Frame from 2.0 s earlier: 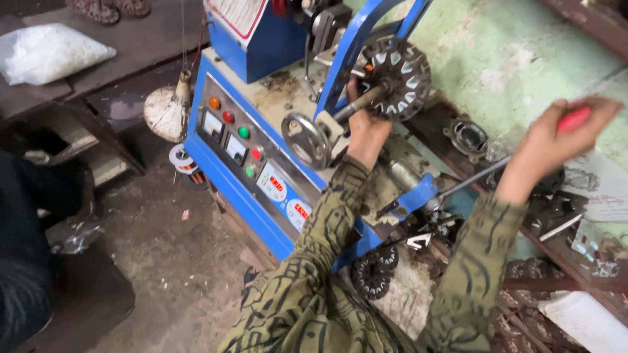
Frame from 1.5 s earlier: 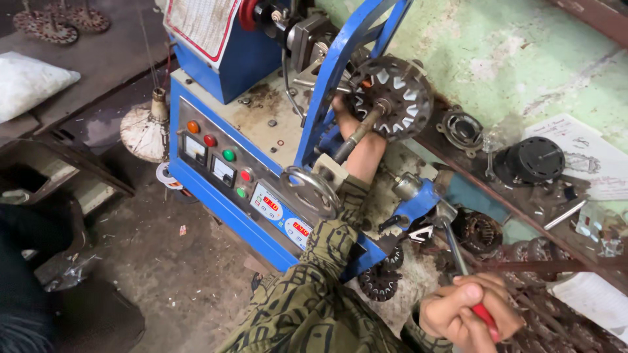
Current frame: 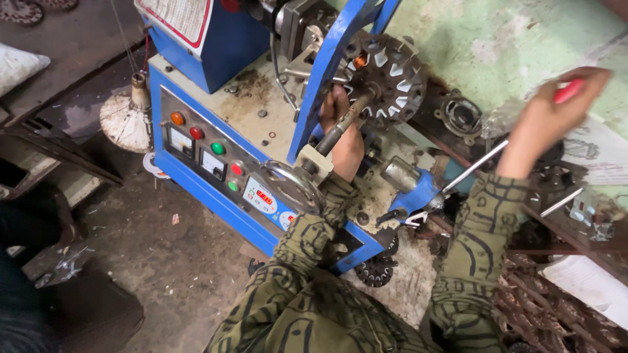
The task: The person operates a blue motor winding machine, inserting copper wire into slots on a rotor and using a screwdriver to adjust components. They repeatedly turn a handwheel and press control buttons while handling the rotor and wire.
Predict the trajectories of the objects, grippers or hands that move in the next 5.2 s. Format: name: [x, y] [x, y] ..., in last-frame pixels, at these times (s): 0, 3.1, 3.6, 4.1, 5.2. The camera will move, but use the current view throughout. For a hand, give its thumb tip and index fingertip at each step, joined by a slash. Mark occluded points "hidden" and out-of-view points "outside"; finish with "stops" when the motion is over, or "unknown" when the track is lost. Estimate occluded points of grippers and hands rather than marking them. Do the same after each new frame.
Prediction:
red-handled metal lever: [549, 106] hidden hidden [522, 110] [522, 110]
round slotted motor rotor with copper winding: [381, 80] [372, 68] stops
left hand: [337, 93]/[340, 86] [253, 200]/[241, 185] [249, 205]/[242, 185] [257, 206]/[252, 193] [353, 94]/[344, 73]

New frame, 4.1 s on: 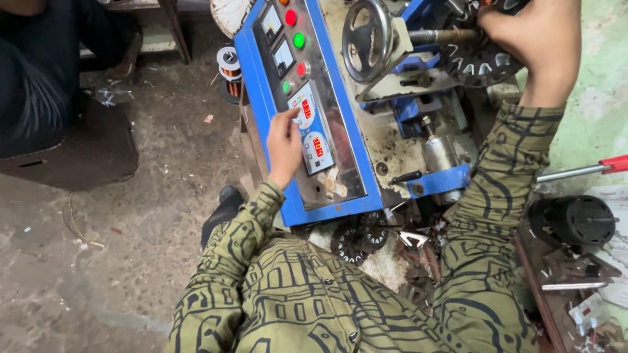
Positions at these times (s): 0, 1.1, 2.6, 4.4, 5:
left hand: [296, 124]/[299, 109] [443, 79]/[448, 57] [444, 83]/[457, 47] [448, 59]/[453, 44] [447, 64]/[450, 48]

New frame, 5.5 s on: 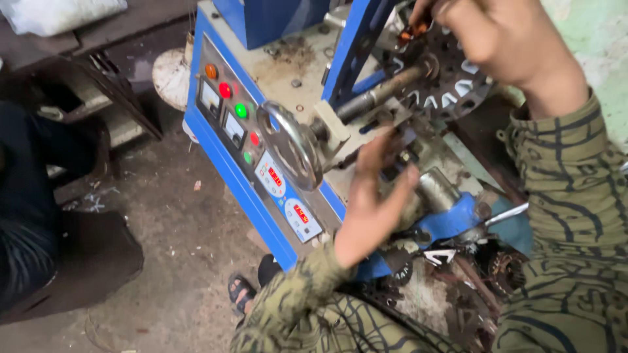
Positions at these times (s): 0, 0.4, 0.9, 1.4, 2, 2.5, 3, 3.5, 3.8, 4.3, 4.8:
black-handled screwdriver: [414, 245] [424, 254] [459, 161] [440, 123] [440, 133] [440, 140] [443, 125] [438, 114] [440, 112] [440, 111] [434, 130]
left hand: [416, 170]/[390, 127] [432, 261]/[446, 245] [518, 275]/[480, 257] [501, 200]/[465, 186] [402, 167]/[408, 163] [476, 230]/[444, 207] [478, 191]/[451, 182] [480, 177]/[458, 167] [490, 170]/[457, 162] [493, 169]/[459, 163] [475, 194]/[445, 184]
right hand: [449, 14]/[435, 19] [442, 15]/[424, 18] [441, 18]/[425, 20] [433, 21]/[424, 24] [430, 22]/[424, 25] [433, 25]/[425, 22] [435, 29]/[426, 23] [435, 29]/[428, 24] [438, 29]/[427, 22] [441, 34]/[430, 24] [434, 32]/[427, 23]

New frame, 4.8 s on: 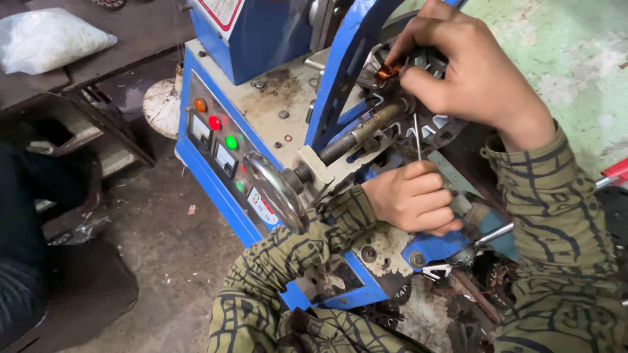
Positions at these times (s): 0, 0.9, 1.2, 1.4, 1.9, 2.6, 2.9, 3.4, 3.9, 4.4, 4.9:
black-handled screwdriver: [419, 155] [414, 143] [412, 142] [410, 141] [422, 146] [427, 140] [423, 162] [408, 143] [404, 195] [392, 226] [371, 238]
left hand: [462, 218]/[432, 209] [473, 203]/[442, 191] [470, 204]/[436, 196] [468, 201]/[436, 194] [477, 210]/[437, 203] [482, 196]/[452, 189] [475, 229]/[434, 219] [465, 203]/[435, 196] [456, 275]/[411, 259] [412, 289]/[409, 272] [361, 294]/[364, 278]
right hand: [409, 70]/[402, 62] [417, 72]/[406, 61] [410, 70]/[402, 59] [409, 71]/[403, 63] [412, 71]/[405, 62] [415, 69]/[405, 63] [409, 72]/[401, 59] [418, 67]/[403, 59] [420, 67]/[403, 59] [413, 63]/[403, 61] [418, 61]/[404, 61]

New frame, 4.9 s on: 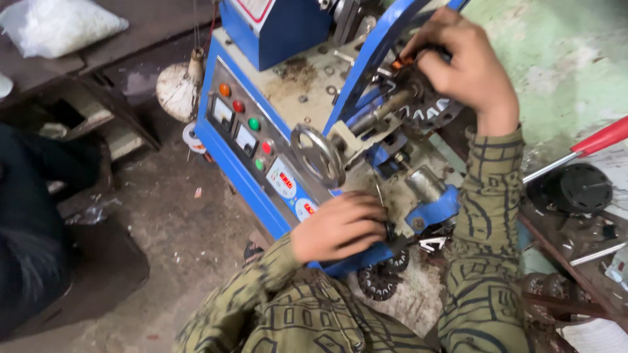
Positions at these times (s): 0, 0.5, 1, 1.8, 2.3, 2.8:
red-handled metal lever: [574, 154] [574, 154] [574, 154] [593, 180] [465, 305] [511, 291]
black-handled screwdriver: [382, 202] [382, 217] stops
left hand: [374, 244]/[377, 232] [364, 89]/[367, 73] [299, 5]/outside [462, 133]/[416, 86] [459, 141]/[414, 87] [437, 137]/[408, 81]
right hand: [424, 56]/[413, 56] [432, 57]/[417, 56] [429, 51]/[414, 52] outside [462, 338]/[456, 334] [575, 322]/[529, 301]

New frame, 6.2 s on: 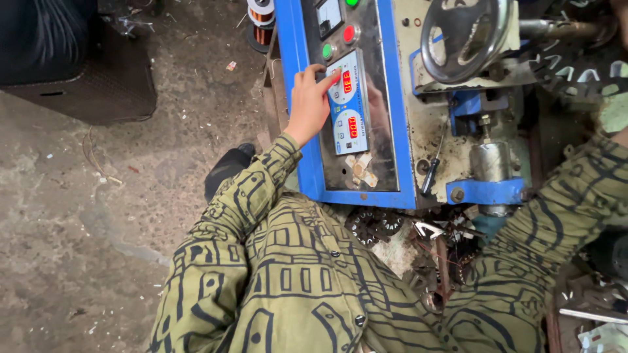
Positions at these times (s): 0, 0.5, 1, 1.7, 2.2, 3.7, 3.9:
black-handled screwdriver: [433, 167] [433, 167] [433, 167] [433, 167] [433, 167] [465, 170] [552, 223]
left hand: [322, 92]/[338, 71] [372, 138]/[393, 119] [436, 152]/[452, 141] [431, 160]/[447, 150] [430, 162]/[445, 150] [431, 157]/[449, 138] [428, 162]/[451, 140]

